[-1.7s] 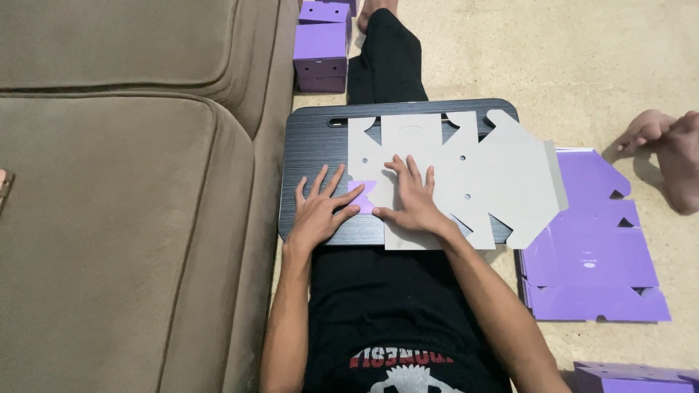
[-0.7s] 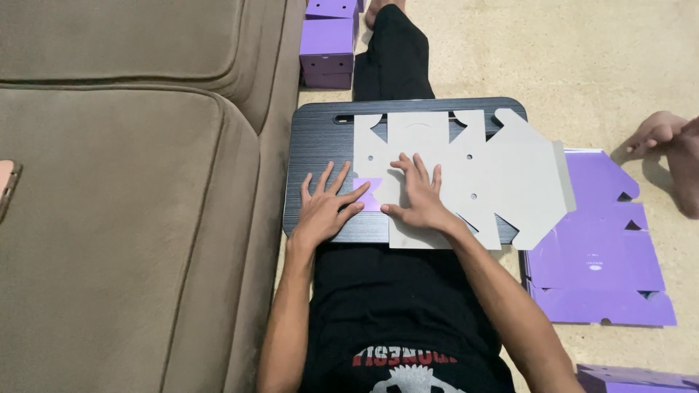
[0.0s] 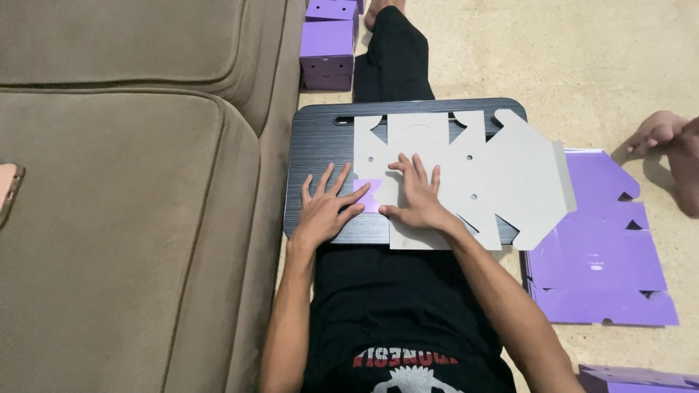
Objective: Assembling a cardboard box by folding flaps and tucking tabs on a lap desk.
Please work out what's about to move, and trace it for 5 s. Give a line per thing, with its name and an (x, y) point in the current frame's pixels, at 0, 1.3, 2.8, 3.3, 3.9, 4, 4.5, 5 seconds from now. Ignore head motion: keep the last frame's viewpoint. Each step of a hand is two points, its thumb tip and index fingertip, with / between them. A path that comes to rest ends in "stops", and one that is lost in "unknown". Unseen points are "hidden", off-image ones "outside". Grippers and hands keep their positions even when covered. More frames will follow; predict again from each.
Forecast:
purple cardboard box with grey-white inside: (459, 180) (439, 189) (434, 186) stops
left hand: (364, 207)/(372, 187) (369, 136)/(363, 111) (375, 185)/(350, 158) (385, 192)/(350, 167) (378, 190)/(350, 168) stops
right hand: (379, 211)/(390, 168) (344, 223)/(365, 175) (373, 182)/(362, 168) (348, 148)/(359, 121) (335, 149)/(370, 105) (337, 150)/(367, 105) (350, 149)/(370, 105) (339, 154)/(367, 106)

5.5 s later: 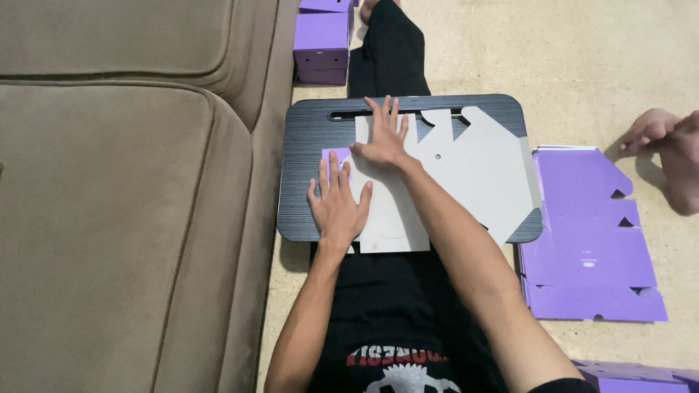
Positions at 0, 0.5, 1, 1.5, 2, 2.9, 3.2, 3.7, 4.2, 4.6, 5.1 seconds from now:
left hand: (371, 184)/(348, 165) (370, 186)/(347, 164) (373, 184)/(348, 165) (372, 185)/(347, 165) (371, 190)/(352, 181) (397, 245)/(392, 174) (387, 260)/(408, 209) (385, 207)/(393, 183) (393, 199)/(392, 196) (398, 195)/(394, 195) (398, 196)/(389, 198)
right hand: (346, 147)/(367, 99) (324, 143)/(370, 103) (344, 149)/(371, 95) (384, 171)/(375, 137) (432, 252)/(436, 214) (444, 246)/(435, 220) (442, 244)/(434, 219) (449, 242)/(437, 220) (439, 219)/(444, 204) (442, 215)/(469, 197) (441, 201)/(442, 191)

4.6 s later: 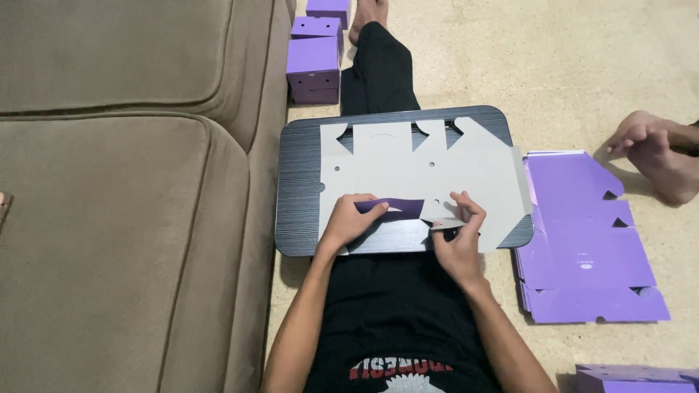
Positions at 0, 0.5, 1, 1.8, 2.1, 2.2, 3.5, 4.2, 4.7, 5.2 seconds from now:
purple cardboard box with grey-white inside: (422, 182) (425, 181) (425, 179) (422, 176) (422, 176) (421, 175) (403, 175) stops
right hand: (435, 224)/(460, 204) (433, 210)/(433, 200) (428, 206)/(421, 182) (425, 210)/(404, 185) (425, 202)/(413, 188) (426, 201)/(414, 188) (396, 208)/(384, 203) (407, 216)/(398, 199) (404, 212)/(398, 197) (412, 209)/(397, 204)

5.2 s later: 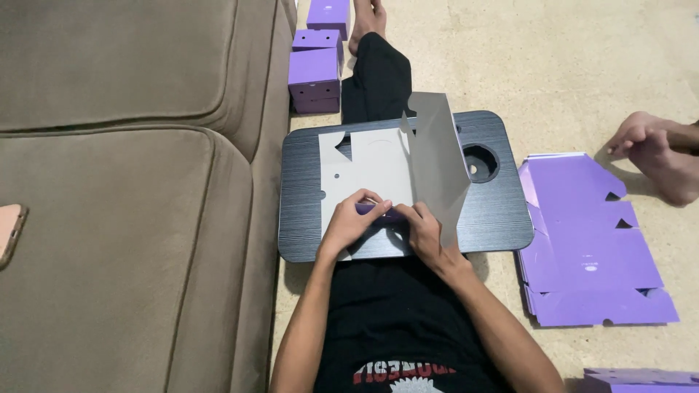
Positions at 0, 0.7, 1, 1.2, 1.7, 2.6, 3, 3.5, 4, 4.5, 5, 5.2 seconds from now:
left hand: (392, 204)/(384, 203) (342, 271)/(352, 236) (335, 268)/(342, 248) (333, 248)/(338, 236) (357, 226)/(357, 216) (378, 214)/(371, 202) (377, 213)/(369, 197) (378, 216)/(372, 199) (378, 216)/(375, 203) (378, 209)/(379, 204) (384, 212)/(384, 205) (389, 215)/(388, 210)
right hand: (409, 212)/(395, 208) (402, 213)/(396, 220) (401, 215)/(394, 218) (403, 214)/(397, 218) (402, 215)/(397, 219) (401, 214)/(393, 215) (407, 217)/(394, 218) (404, 218)/(394, 223) (405, 215)/(392, 218) (405, 216)/(391, 215) (405, 217)/(391, 209) (404, 219)/(388, 210)

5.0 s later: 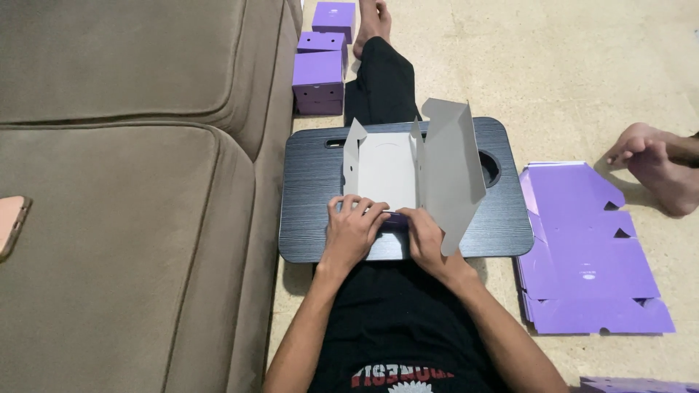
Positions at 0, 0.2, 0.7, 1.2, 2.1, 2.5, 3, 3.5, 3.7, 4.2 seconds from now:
purple cardboard box with grey-white inside: (414, 178) (415, 178) (417, 179) (413, 179) (393, 183) (387, 182) (391, 183) (393, 199) (388, 194) (387, 191)
left hand: (388, 215)/(388, 208) (392, 218)/(391, 213) (392, 217)/(391, 210) (396, 222)/(397, 213) (375, 209)/(377, 201) (369, 213)/(369, 206) (384, 207)/(401, 200) (396, 207)/(394, 190) (386, 220)/(386, 205) (371, 231)/(381, 218)
right hand: (409, 220)/(394, 213) (407, 222)/(392, 213) (411, 221)/(402, 212) (410, 222)/(402, 218) (418, 210)/(410, 202) (427, 184)/(422, 170) (407, 235)/(395, 227) (385, 293)/(398, 266) (402, 271)/(430, 253) (414, 250)/(419, 235)

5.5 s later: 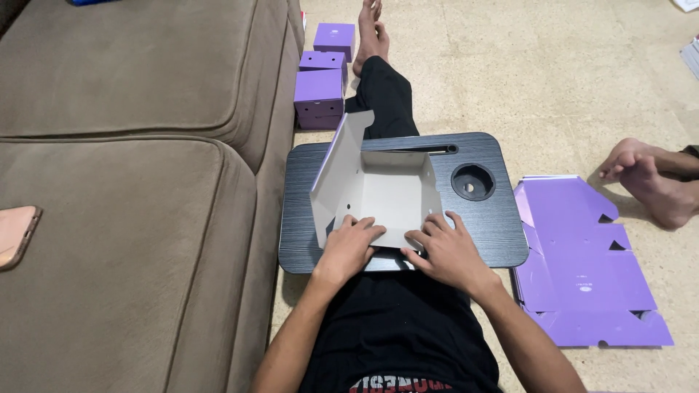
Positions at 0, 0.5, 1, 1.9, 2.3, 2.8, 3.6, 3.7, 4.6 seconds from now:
left hand: (372, 249)/(383, 231) (374, 230)/(378, 228) (382, 228)/(380, 225) (385, 221)/(382, 229) stops
right hand: (405, 250)/(408, 238) (443, 248)/(408, 230) (419, 240)/(403, 233) (421, 226)/(410, 216) (421, 225)/(411, 216) (421, 225)/(411, 216) (428, 217)/(424, 203) (428, 216)/(424, 207) (406, 224)/(393, 212)

